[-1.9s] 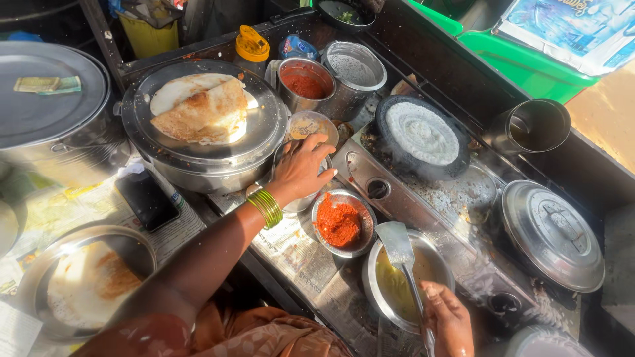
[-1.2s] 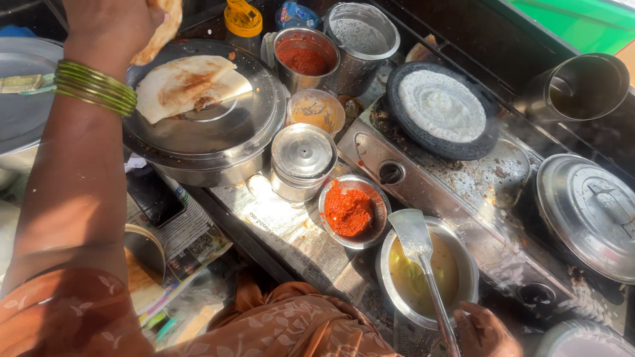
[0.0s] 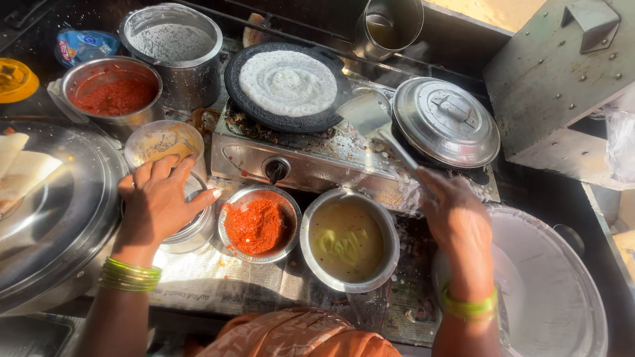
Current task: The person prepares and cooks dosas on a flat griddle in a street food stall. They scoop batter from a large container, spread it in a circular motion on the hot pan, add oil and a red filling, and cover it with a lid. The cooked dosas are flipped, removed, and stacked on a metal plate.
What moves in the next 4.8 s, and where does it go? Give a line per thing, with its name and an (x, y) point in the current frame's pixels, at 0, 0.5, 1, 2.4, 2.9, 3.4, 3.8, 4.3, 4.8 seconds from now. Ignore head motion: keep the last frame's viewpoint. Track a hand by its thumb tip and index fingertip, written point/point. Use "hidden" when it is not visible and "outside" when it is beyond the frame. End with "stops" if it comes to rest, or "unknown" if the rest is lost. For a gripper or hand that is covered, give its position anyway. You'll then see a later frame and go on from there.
steel spatula: (385, 134) (357, 114) (354, 129) (360, 131) (365, 101) (368, 94) (369, 87) (351, 112) (327, 124)
round dosa with browned center: (288, 83) (288, 83) (288, 83) (288, 83) (288, 83) (288, 83) (288, 83) (295, 75) (300, 73)
left hand: (214, 196)/(191, 160) (209, 191)/(188, 162) (207, 188)/(185, 161) (207, 191)/(185, 164) (205, 184)/(184, 159) (204, 190)/(185, 163) (223, 168)/(204, 137) (301, 123)/(296, 85) (280, 69)/(285, 70)
right hand: (421, 202)/(421, 170) (404, 161)/(401, 134) (393, 173)/(389, 147) (417, 183)/(409, 163) (409, 131)/(400, 118) (412, 114)/(399, 110) (416, 114)/(406, 103) (405, 137)/(395, 126) (380, 145)/(367, 139)

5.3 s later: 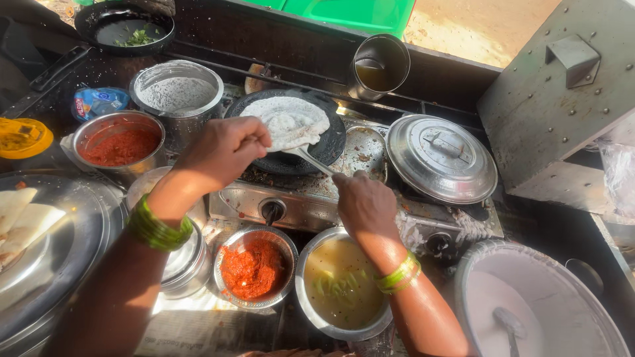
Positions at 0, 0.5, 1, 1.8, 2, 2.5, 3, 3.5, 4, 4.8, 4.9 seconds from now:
steel spatula: (310, 159) (317, 145) (352, 158) (332, 140) (325, 142) (332, 133) (301, 144) (444, 182) (449, 165) (402, 124) (488, 166)
domed steel lid with handle: (442, 157) (442, 157) (442, 157) (442, 157) (442, 157) (442, 157) (442, 157) (442, 157) (448, 127) (273, 116) (273, 116)
round dosa with browned center: (286, 122) (276, 121) (283, 125) (279, 122) (275, 121) (287, 106) (278, 120) (284, 115) (284, 115) hidden hidden
left hand: (260, 147)/(262, 146) (198, 143)/(192, 152) (195, 159)/(191, 148) (213, 155)/(201, 154) (213, 155)/(200, 154) (215, 156)/(202, 158) (214, 156)/(202, 156) (216, 152)/(206, 153) stops
right hand: (346, 187)/(336, 180) (349, 156)/(350, 166) (397, 172)/(386, 175) (358, 159)/(354, 147) (346, 158)/(342, 146) (344, 158)/(342, 142) (338, 190)/(334, 169) (464, 248)/(467, 223) (455, 236)/(466, 217) (461, 211)/(460, 197) (529, 218)/(525, 208)

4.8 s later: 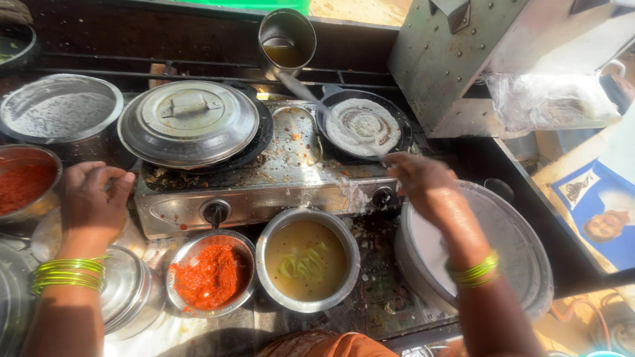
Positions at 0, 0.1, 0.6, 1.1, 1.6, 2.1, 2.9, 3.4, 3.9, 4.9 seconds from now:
steel spatula: (319, 105) (405, 127) (451, 153) (399, 164) (372, 153) (399, 133) (376, 145) (267, 219) outside (314, 275)
folded dosa with orange patch: (362, 127) (362, 127) (362, 127) (362, 127) (352, 119) (356, 116) (345, 114) (221, 170) outside outside
left hand: (132, 176)/(120, 179) (133, 177)/(122, 182) (131, 181)/(122, 186) (128, 173)/(118, 178) (128, 174)/(112, 170) (132, 175)/(81, 152) (123, 175)/(69, 153) (34, 203)/outside outside (128, 276)/(107, 257)
right hand: (391, 174)/(388, 161) (446, 164)/(442, 156) (487, 183)/(484, 160) (433, 199)/(427, 176) (390, 178)/(386, 171) (423, 154)/(418, 143) (397, 161)/(399, 149) (325, 238)/(318, 216) outside (357, 268)/(346, 251)

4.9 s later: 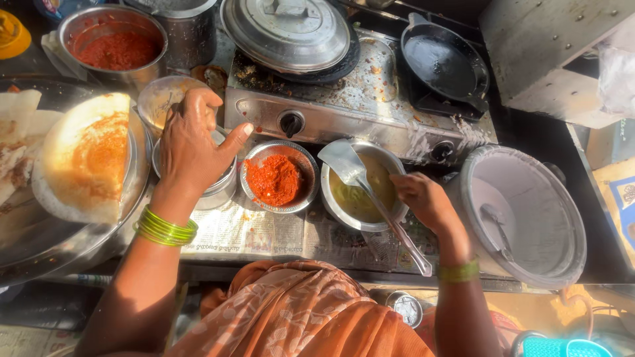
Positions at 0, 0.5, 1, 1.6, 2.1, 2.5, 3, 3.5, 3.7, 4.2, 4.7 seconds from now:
steel batter ladle: (498, 228) hidden hidden hidden (506, 222) (562, 240) (494, 221) (564, 117) (515, 84) (466, 100) (469, 104)
left hand: (232, 133)/(218, 111) (237, 143)/(215, 123) (227, 149)/(208, 129) (230, 146)/(213, 130) (229, 139)/(221, 118) (340, 158)/(338, 137) (458, 271)/(455, 216) (416, 208)/(403, 162) (350, 207)/(334, 166) (285, 214)/(275, 188) (307, 210)/(295, 183)
right hand: (399, 200)/(393, 183) (503, 76)/(501, 70) (443, 56)/(437, 42) (423, 30)/(422, 27) (492, 226)/(499, 226) (588, 256)/(587, 265) (509, 254)/(508, 239) (585, 157)/(587, 135) (548, 109)/(538, 97) (480, 128)/(482, 117) (483, 132)/(484, 121)

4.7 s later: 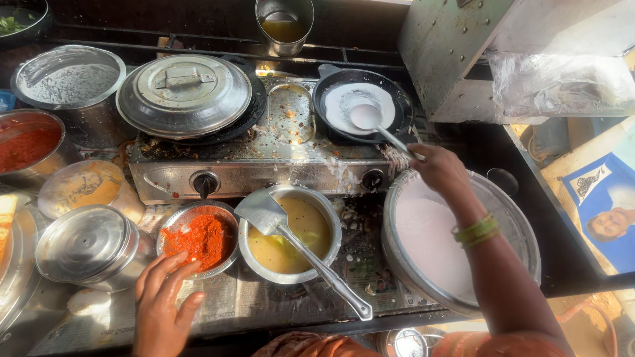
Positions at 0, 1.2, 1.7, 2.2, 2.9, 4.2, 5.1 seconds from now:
steel spatula: (293, 240) (293, 240) (293, 240) (293, 240) (290, 242) (117, 144) (289, 240)
domed steel lid with handle: (184, 93) (184, 93) (187, 94) (192, 100) (359, 108) (365, 115) (365, 115)
steel batter ladle: (387, 134) (418, 121) (433, 111) (477, 267) (477, 267) hidden hidden
round dosa with browned center: hidden hidden hidden hidden (190, 96) (79, 93) outside
left hand: (206, 289)/(195, 260) (217, 257)/(204, 226) (223, 99)/(212, 71) (189, 78)/(198, 72) (365, 96)/(369, 87) outside outside
right hand: (407, 159)/(408, 146) (452, 141)/(444, 126) (468, 146)/(468, 132) (474, 243)/(469, 226) (340, 294)/(323, 254) (212, 168)/(197, 138) (360, 252)/(355, 236)

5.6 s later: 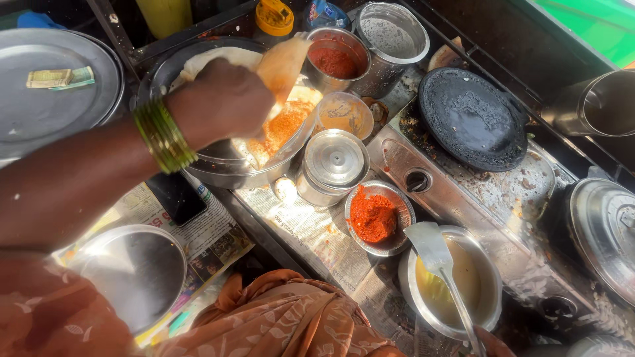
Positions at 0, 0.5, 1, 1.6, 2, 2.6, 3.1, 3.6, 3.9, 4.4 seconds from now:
steel spatula: (447, 280) (430, 282) stops
steel batter ladle: hidden hidden hidden outside outside outside (562, 128) (485, 146) (496, 163) (505, 158)
round dosa with browned center: (281, 69) (294, 111) (257, 111) stops
left hand: (256, 141)/(245, 117) (316, 116)/(299, 96) (341, 220)/(344, 217) (367, 178)/(373, 153) (344, 168)/(341, 151) (355, 172)/(351, 158) (356, 172)/(352, 156) (361, 171)/(355, 152) stops
right hand: (466, 343)/(468, 328) (445, 284)/(442, 280) (509, 152)/(508, 141) outside outside outside (583, 176)/(587, 160) (482, 176)/(490, 167) (497, 187)/(505, 176) (504, 185)/(511, 175)

